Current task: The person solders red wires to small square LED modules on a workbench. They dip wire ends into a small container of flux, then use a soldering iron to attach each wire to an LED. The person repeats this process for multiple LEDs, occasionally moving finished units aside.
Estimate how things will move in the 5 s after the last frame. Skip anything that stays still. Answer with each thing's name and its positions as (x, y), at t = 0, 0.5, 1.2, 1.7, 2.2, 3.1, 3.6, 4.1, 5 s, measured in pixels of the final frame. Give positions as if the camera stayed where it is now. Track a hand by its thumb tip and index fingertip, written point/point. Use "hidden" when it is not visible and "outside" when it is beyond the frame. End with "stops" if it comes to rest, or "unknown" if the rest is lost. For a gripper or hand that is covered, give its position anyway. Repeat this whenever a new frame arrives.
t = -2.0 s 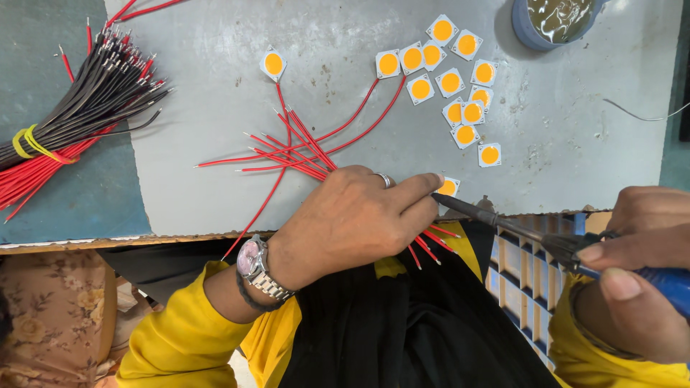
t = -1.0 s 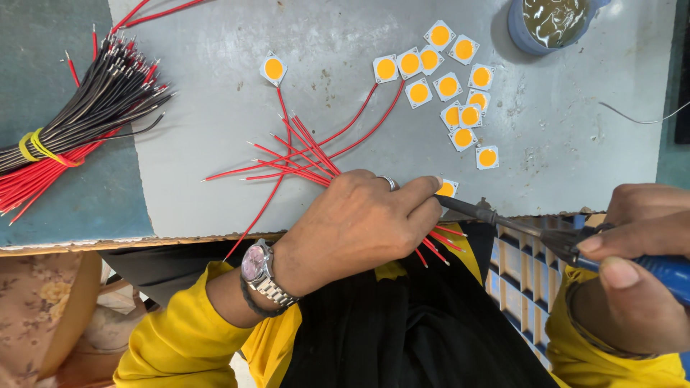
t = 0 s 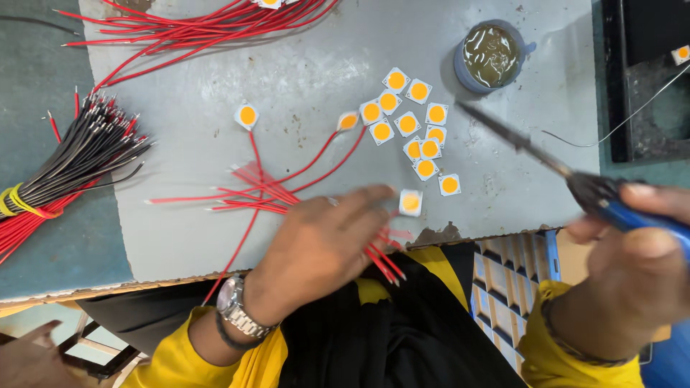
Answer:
blue soldering iron: (593, 194) (497, 153) (446, 178) (464, 180) (599, 242) (531, 262) (540, 257) (550, 260) (507, 138)
small bunch of red wires: (302, 213) (271, 202) (301, 220) (311, 216) (315, 217) (310, 218) (313, 221) (313, 222) (252, 194)
square yellow LED module: (347, 121) (321, 127) stops
square yellow LED module: (371, 111) (356, 122) (355, 115) (355, 115) (355, 115) (355, 115) (355, 115) (355, 115) (344, 127)
square yellow LED module: (411, 203) (378, 131) (388, 127) stops
square yellow LED module: (450, 184) (450, 184) (414, 214) (412, 211) (413, 209) (411, 209) (413, 210) (413, 210) (340, 104)
left hand: (376, 231)/(378, 213) (353, 194)/(359, 173) (380, 249)/(386, 232) (382, 237)/(373, 234) (383, 233)/(376, 233) (381, 235)/(369, 237) (384, 239)/(375, 237) (385, 239)/(376, 239) (325, 169)/(319, 152)
right hand: (621, 227)/(622, 208) (458, 199)/(485, 176) (419, 220)/(442, 204) (447, 223)/(470, 200) (602, 254)/(607, 242) (572, 279)/(564, 265) (572, 275)/(567, 255) (586, 270)/(575, 267) (497, 191)/(505, 177)

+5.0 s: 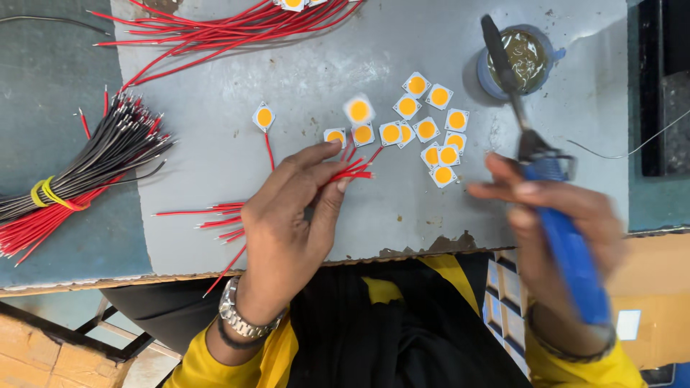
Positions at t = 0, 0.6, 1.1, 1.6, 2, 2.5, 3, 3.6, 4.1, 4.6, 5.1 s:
blue soldering iron: (536, 153) (476, 171) (490, 175) (529, 186) (643, 259) (567, 274) (543, 279) (550, 275) (588, 265) (598, 227) (601, 225)
small bunch of red wires: (270, 203) (314, 218) (325, 226) (342, 224) (339, 214) (335, 216) (336, 219) (335, 220) (339, 219) (337, 214) (337, 213)
square yellow LED module: (362, 135) (387, 140) stops
square yellow LED module: (443, 176) (430, 217) (438, 217) stops
left hand: (343, 179)/(338, 162) (386, 236)/(390, 217) (410, 258)/(406, 239) (418, 247)/(414, 238) (410, 235)/(412, 227) (416, 248)/(412, 234) (411, 249)/(413, 235) (411, 248)/(413, 235) (411, 250)/(416, 235) (410, 245)/(412, 233) (410, 241)/(413, 230)
right hand: (523, 208)/(532, 194) (443, 226)/(470, 209) (448, 228)/(477, 216) (505, 231)/(541, 208) (630, 270)/(645, 260) (597, 282)/(589, 274) (575, 290)/(573, 279) (572, 279)/(580, 271) (622, 275)/(617, 263) (632, 237)/(626, 232) (627, 234)/(625, 227)

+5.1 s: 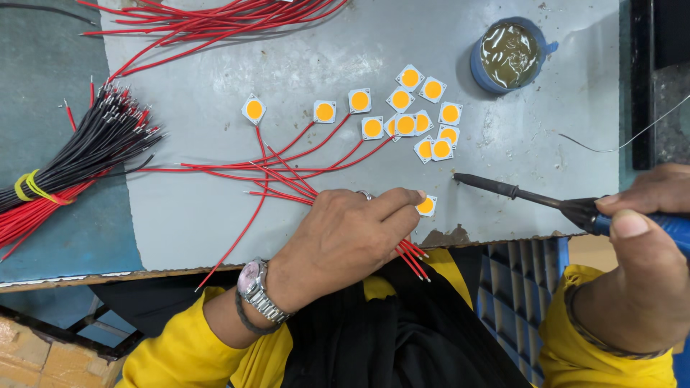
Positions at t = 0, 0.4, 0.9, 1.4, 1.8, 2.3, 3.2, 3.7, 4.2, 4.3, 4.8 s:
blue soldering iron: (582, 213) (572, 231) (614, 224) (464, 124) (452, 118) (438, 120) (582, 139) (643, 226) (580, 210) (580, 210) (585, 208)
small bunch of red wires: (323, 204) (324, 205) (319, 202) (255, 188) (261, 190) (290, 146) (315, 149) (312, 149) stops
square yellow LED module: (253, 109) (253, 109) (253, 109) (253, 109) (253, 109) (291, 111) (274, 89) stops
square yellow LED module: (325, 112) (325, 112) (325, 112) (324, 111) (318, 95) stops
square yellow LED module: (372, 128) (372, 128) (372, 128) (356, 99) (359, 92) stops
square yellow LED module: (405, 125) (405, 125) (405, 125) (371, 127) (361, 112) stops
square yellow LED module: (360, 100) (360, 100) (360, 100) (336, 90) (343, 98) stops
square yellow LED module: (426, 205) (425, 205) (424, 194) (405, 124) (398, 116) stops
square yellow LED module: (426, 150) (426, 150) (426, 150) (425, 147) (414, 163) (418, 170) (422, 169) (419, 171) stops
left hand: (396, 231)/(399, 220) (396, 233)/(399, 221) (392, 218)/(386, 211) (326, 161)/(319, 148) (334, 185)/(334, 168) (367, 187)/(372, 164) (376, 179)/(383, 167) (372, 178)/(378, 170) (367, 179)/(378, 170) stops
right hand: (606, 222)/(605, 216) (588, 241)/(593, 233) (638, 238)/(645, 222) (450, 172)/(443, 158) (443, 169)/(444, 149) (419, 176)/(424, 154) (562, 180)/(586, 162) (670, 232)/(662, 233) (628, 220)/(616, 219) (628, 225)/(617, 223) (639, 203)/(626, 208)

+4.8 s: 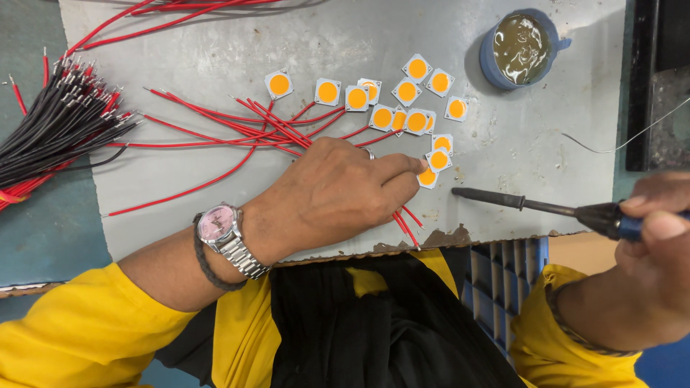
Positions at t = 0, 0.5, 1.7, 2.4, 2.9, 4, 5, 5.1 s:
blue soldering iron: (599, 218) (621, 194) (552, 228) (559, 234) (550, 230) (476, 117) (466, 124) (470, 126)
small bunch of red wires: (321, 153) (320, 151) (321, 157) (320, 161) (319, 160) (261, 125) (275, 139) (272, 138)
square yellow LED module: (427, 177) (426, 176) (429, 172) (429, 173) (429, 172) (382, 135) (383, 76) (383, 76)
square yellow LED module: (439, 160) (439, 160) (439, 160) (439, 160) (439, 160) (439, 160) (426, 170) (430, 173)
left hand: (385, 189)/(397, 180) (390, 189)/(397, 179) (388, 193)/(389, 187) (391, 194)/(389, 188) (393, 192)/(387, 190) (357, 163)/(348, 147) (367, 158)/(390, 129) (365, 156)/(373, 129)
right hand: (657, 215)/(642, 220) (684, 197)/(664, 206) (594, 227)/(598, 214) (598, 244)/(595, 235) (592, 237)/(594, 224) (436, 176)/(460, 149) (419, 183)/(447, 164) (419, 184)/(449, 163)

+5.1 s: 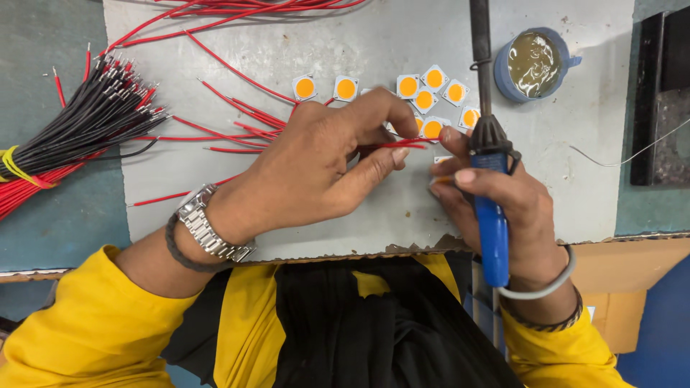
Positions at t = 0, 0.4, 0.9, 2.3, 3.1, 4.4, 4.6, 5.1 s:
blue soldering iron: (488, 138) (534, 132) (518, 155) (583, 242) (583, 253) (617, 234) stops
small bunch of red wires: (307, 140) (320, 150) (334, 163) (347, 156) stops
square yellow LED module: (443, 181) (449, 196) (454, 192) (450, 193) stops
left hand: (393, 160)/(401, 136) (389, 194)/(400, 181) (417, 206)/(417, 200) (419, 202)/(420, 194) (416, 209)/(416, 203) stops
right hand: (435, 190)/(468, 172) (466, 191)/(523, 163) (458, 206)/(504, 181) (630, 255)/(626, 253) (618, 271)/(622, 274) (660, 249)/(662, 249) (662, 249)/(656, 244) (654, 252)/(656, 248)

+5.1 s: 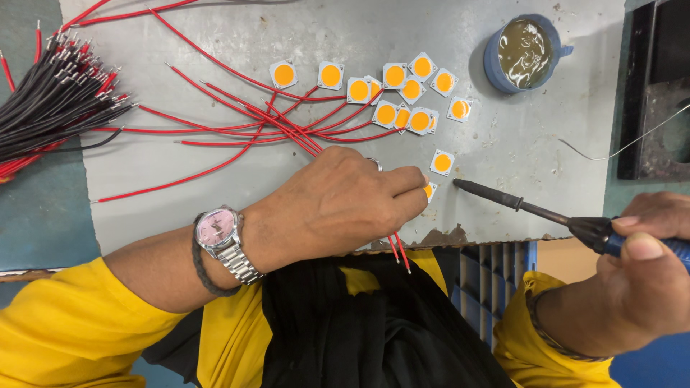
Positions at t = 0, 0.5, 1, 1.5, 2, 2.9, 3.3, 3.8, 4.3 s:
blue soldering iron: (592, 232) (608, 216) (529, 126) (475, 122) (472, 114) (484, 120) (603, 190) (549, 207) (531, 212)
small bunch of red wires: (318, 153) (315, 154) (287, 124) (282, 140) (293, 135) (305, 139) stops
square yellow LED module: (427, 192) (422, 194) (401, 55) (394, 49) stops
square yellow LED module: (442, 163) (442, 163) (442, 163) (410, 184) (415, 167) (416, 166) (416, 163) (418, 157) (409, 156)
left hand: (388, 205)/(390, 197) (384, 206)/(390, 196) (376, 126)/(383, 108) (375, 161)/(385, 131) (386, 186)/(385, 172) (382, 193)/(382, 168) (384, 193)/(382, 168) (381, 172)/(375, 169) (382, 175)/(366, 172)
right hand: (630, 247)/(633, 243) (658, 222)/(659, 209) (487, 177)/(516, 157) (407, 193)/(459, 159) (418, 177)/(457, 151) (442, 181)/(479, 159) (614, 208)/(647, 188) (613, 213)/(594, 206) (581, 225)/(574, 220)

